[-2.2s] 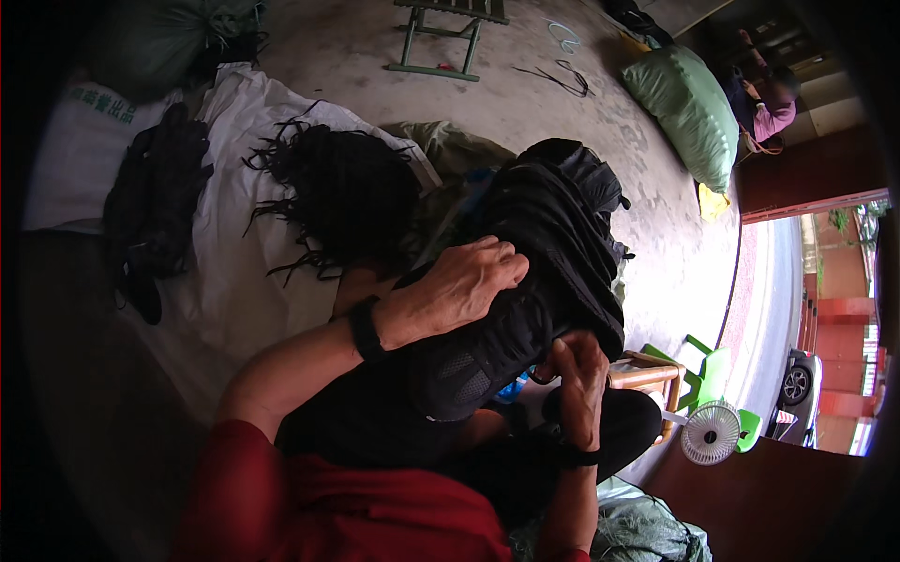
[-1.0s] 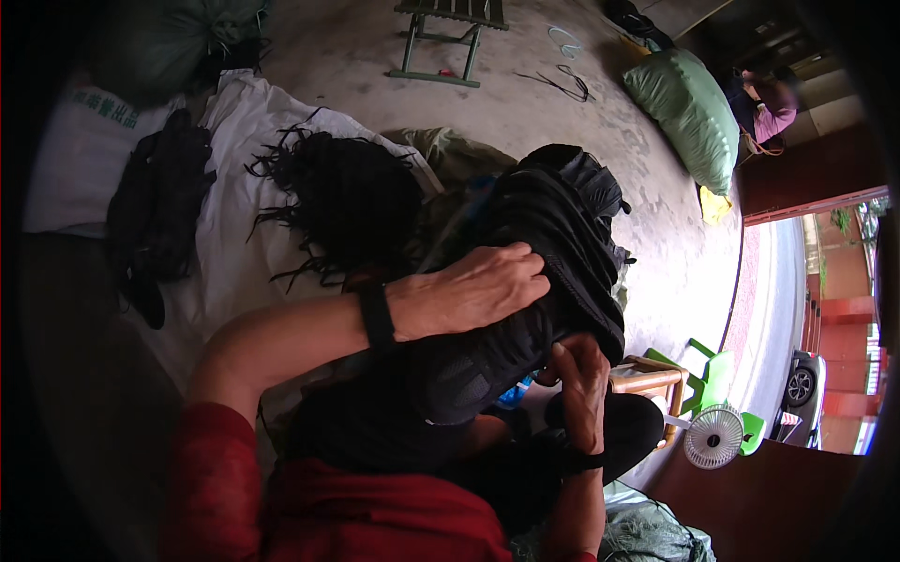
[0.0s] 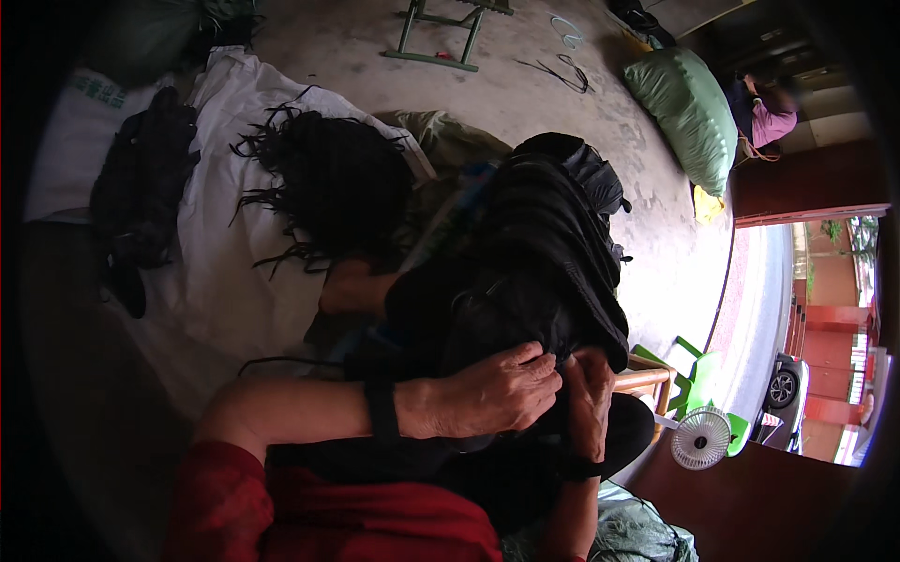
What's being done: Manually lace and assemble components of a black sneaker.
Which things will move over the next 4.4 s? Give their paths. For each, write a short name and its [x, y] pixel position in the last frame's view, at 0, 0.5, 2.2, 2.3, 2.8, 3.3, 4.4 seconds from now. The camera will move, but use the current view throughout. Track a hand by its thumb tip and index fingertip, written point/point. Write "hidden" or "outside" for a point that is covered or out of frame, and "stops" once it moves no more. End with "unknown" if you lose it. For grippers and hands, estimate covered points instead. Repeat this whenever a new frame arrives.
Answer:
black sneaker upper: [503, 344] [508, 367] [511, 368] [516, 368] [491, 356] [502, 372] [492, 375]
black shoelace: [554, 354] [551, 343] [623, 377] [634, 355] [554, 307] [550, 295] [537, 309]
left hand: [531, 397]/[536, 388] [505, 342]/[524, 287] [511, 371]/[522, 351] [511, 364]/[518, 354] [579, 242]/[581, 225] [515, 329]/[536, 302] [512, 340]/[521, 334]
right hand: [567, 358]/[568, 361] [568, 355]/[565, 359] [715, 403]/[729, 391] [709, 398]/[726, 386] [518, 389]/[526, 369] [549, 338]/[558, 325] [544, 325]/[541, 319]

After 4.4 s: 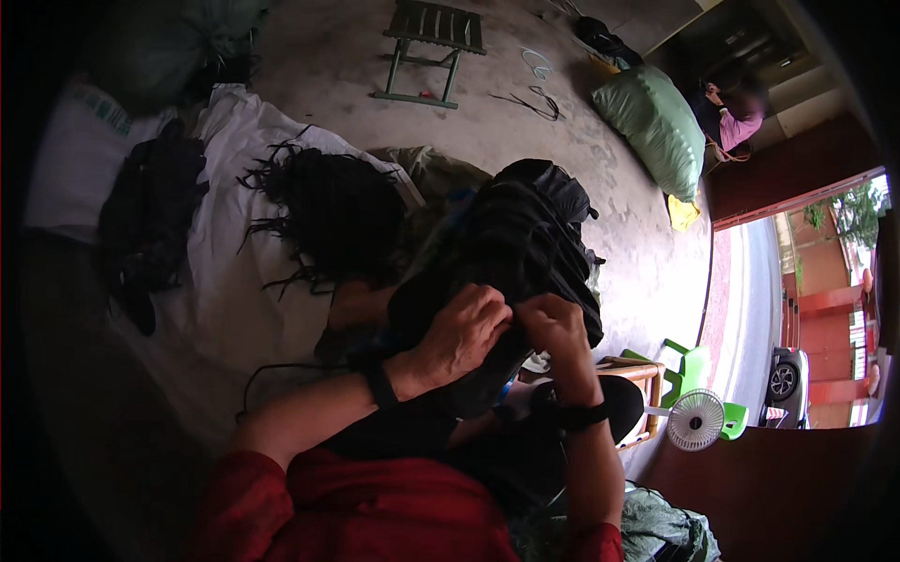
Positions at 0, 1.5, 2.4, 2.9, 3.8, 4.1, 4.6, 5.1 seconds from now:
black sneaker upper: [485, 358] [474, 346] [475, 348] [458, 355] [467, 347] [475, 345] [474, 347] [480, 337]
black shoelace: [517, 298] [507, 293] [485, 378] [502, 298] [502, 278] [512, 280] [509, 277] [526, 268]
left hand: [499, 326]/[506, 317] [501, 281]/[505, 277] [449, 458]/[470, 455] [508, 299]/[491, 293] [494, 276]/[484, 293] [505, 291]/[496, 297] [506, 274]/[495, 295] [517, 270]/[502, 270]
right hand: [526, 311]/[523, 308] [472, 358]/[486, 356] [504, 355]/[472, 354] [486, 340]/[473, 369] [507, 321]/[509, 317] [537, 290]/[536, 288] [529, 298]/[520, 286] [525, 292]/[520, 281]

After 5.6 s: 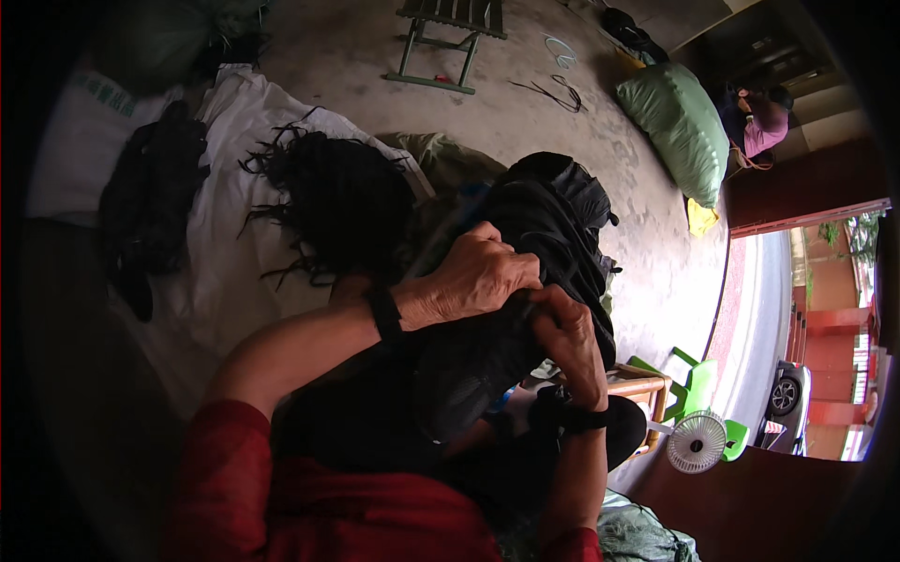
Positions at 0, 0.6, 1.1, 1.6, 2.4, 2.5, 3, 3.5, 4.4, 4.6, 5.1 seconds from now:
black shoelace: [537, 288] [535, 301] [533, 307] [519, 296] [536, 296] [536, 293] [522, 257] [475, 236] [434, 164] [422, 167] [520, 300]
left hand: [528, 281]/[526, 284] [518, 340]/[513, 308] [498, 348]/[509, 338] [506, 305]/[503, 306] [534, 306]/[532, 289] [530, 307]/[523, 291] [507, 245]/[499, 257] [412, 161]/[417, 150] outside [353, 41]/[367, 40] [506, 265]/[511, 263]
right hand: [538, 316]/[529, 306] [540, 328]/[524, 317] [550, 325]/[527, 311] [543, 305]/[527, 305] [548, 306]/[527, 302] [548, 306]/[526, 301] [549, 306]/[525, 301] [552, 305]/[528, 300] [561, 310]/[542, 298] [559, 308]/[540, 297] [561, 317]/[545, 305]

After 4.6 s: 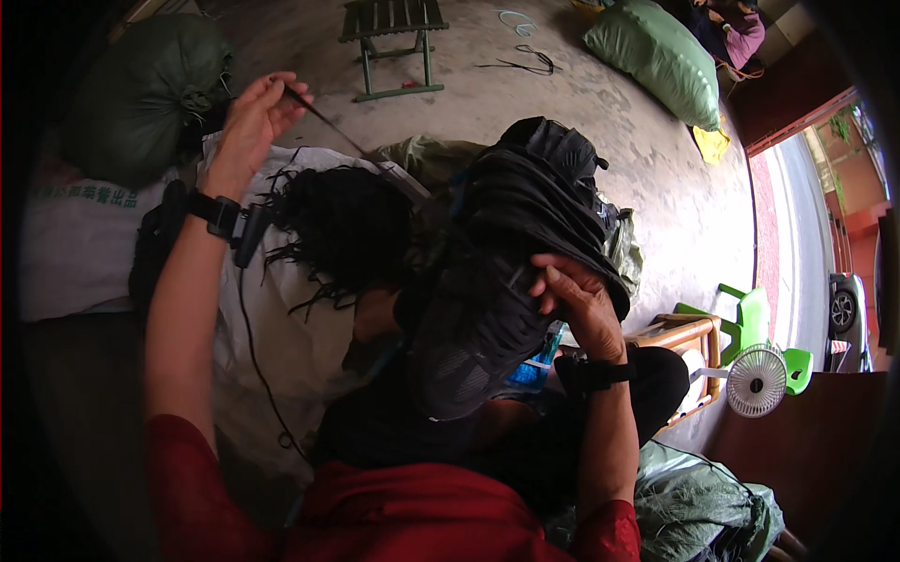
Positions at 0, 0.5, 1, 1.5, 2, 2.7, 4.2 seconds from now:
black shoelace: [387, 171] [503, 269] [504, 280] [515, 283] [525, 286] [512, 283] [495, 273]
left hand: [284, 85]/[297, 80] [478, 237]/[485, 235] [484, 273]/[486, 260] [488, 281]/[492, 277] [495, 288]/[498, 286] [484, 285]/[489, 279] [483, 290]/[495, 263]
right hand: [551, 268]/[532, 262] [555, 276]/[538, 269] [539, 290]/[528, 287] [551, 272]/[534, 269] [548, 274]/[532, 277] [520, 287]/[527, 278] [507, 282]/[509, 276]

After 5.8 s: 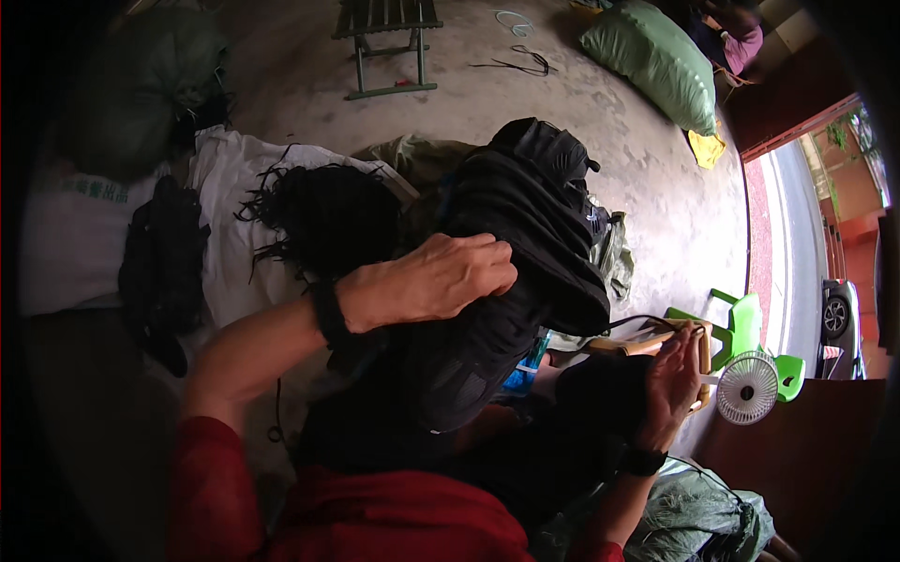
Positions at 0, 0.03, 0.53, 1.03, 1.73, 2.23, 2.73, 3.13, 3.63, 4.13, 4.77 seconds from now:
black shoelace: [626, 319] [627, 316] [618, 310] [613, 320] [613, 319] [614, 321] [614, 322] [616, 321] [621, 329] [556, 364] [540, 334]
left hand: [486, 288]/[495, 285] [485, 289]/[497, 285] [486, 323]/[510, 317] [473, 292]/[495, 282] [491, 283]/[497, 275] [503, 304]/[482, 292] [498, 291]/[475, 277] [492, 283]/[476, 278] [474, 264]/[478, 252] [493, 268]/[513, 262] [531, 299]/[532, 299]
right hand: [696, 347]/[696, 323] [690, 346]/[689, 321] [664, 333]/[662, 302] [669, 329]/[666, 307] [672, 328]/[666, 310] [674, 326]/[667, 311] [679, 327]/[670, 314] [699, 342]/[692, 327] [723, 374]/[717, 354] [672, 439]/[663, 450] [552, 334]/[547, 333]

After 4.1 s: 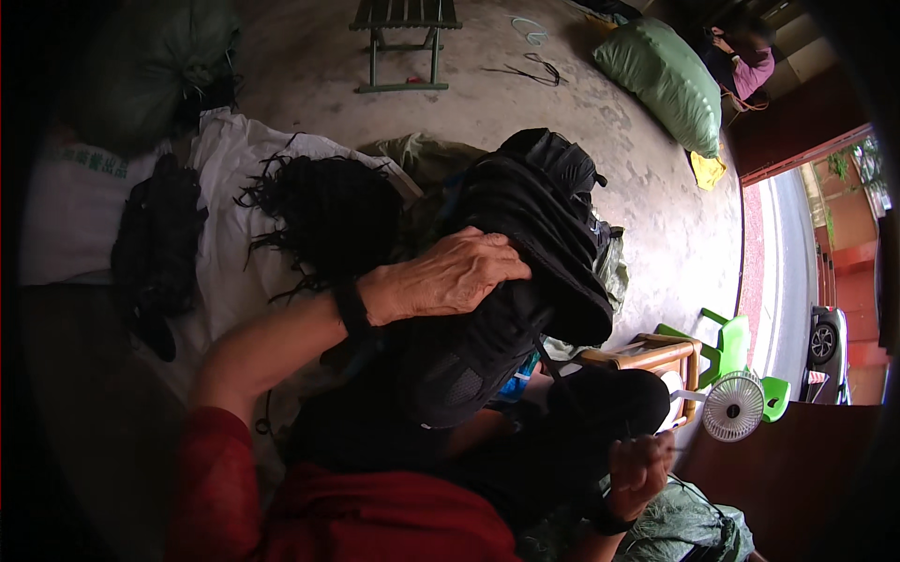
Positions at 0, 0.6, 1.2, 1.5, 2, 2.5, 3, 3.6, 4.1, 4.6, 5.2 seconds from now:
black shoelace: [555, 372] [541, 343] [542, 335] [542, 322] [538, 335] [545, 338] [583, 355] [505, 273] [497, 277] [496, 270] [512, 282]
left hand: [502, 275]/[522, 270] [535, 308]/[536, 307] [534, 318]/[543, 323] [524, 314]/[533, 315] [532, 342]/[529, 330] [534, 364]/[523, 359] [508, 380]/[513, 377] [493, 290]/[521, 262] [479, 289]/[505, 267] [491, 288]/[516, 221] [480, 253]/[499, 209]
right hand: [663, 450]/[654, 460] [553, 343]/[548, 341] [546, 334]/[541, 341] [546, 334]/[553, 316] [550, 351]/[540, 336] [551, 334]/[546, 330] [632, 351]/[635, 341] [522, 290]/[521, 276] [513, 289]/[512, 275] [491, 287]/[515, 279] [593, 287]/[574, 285]

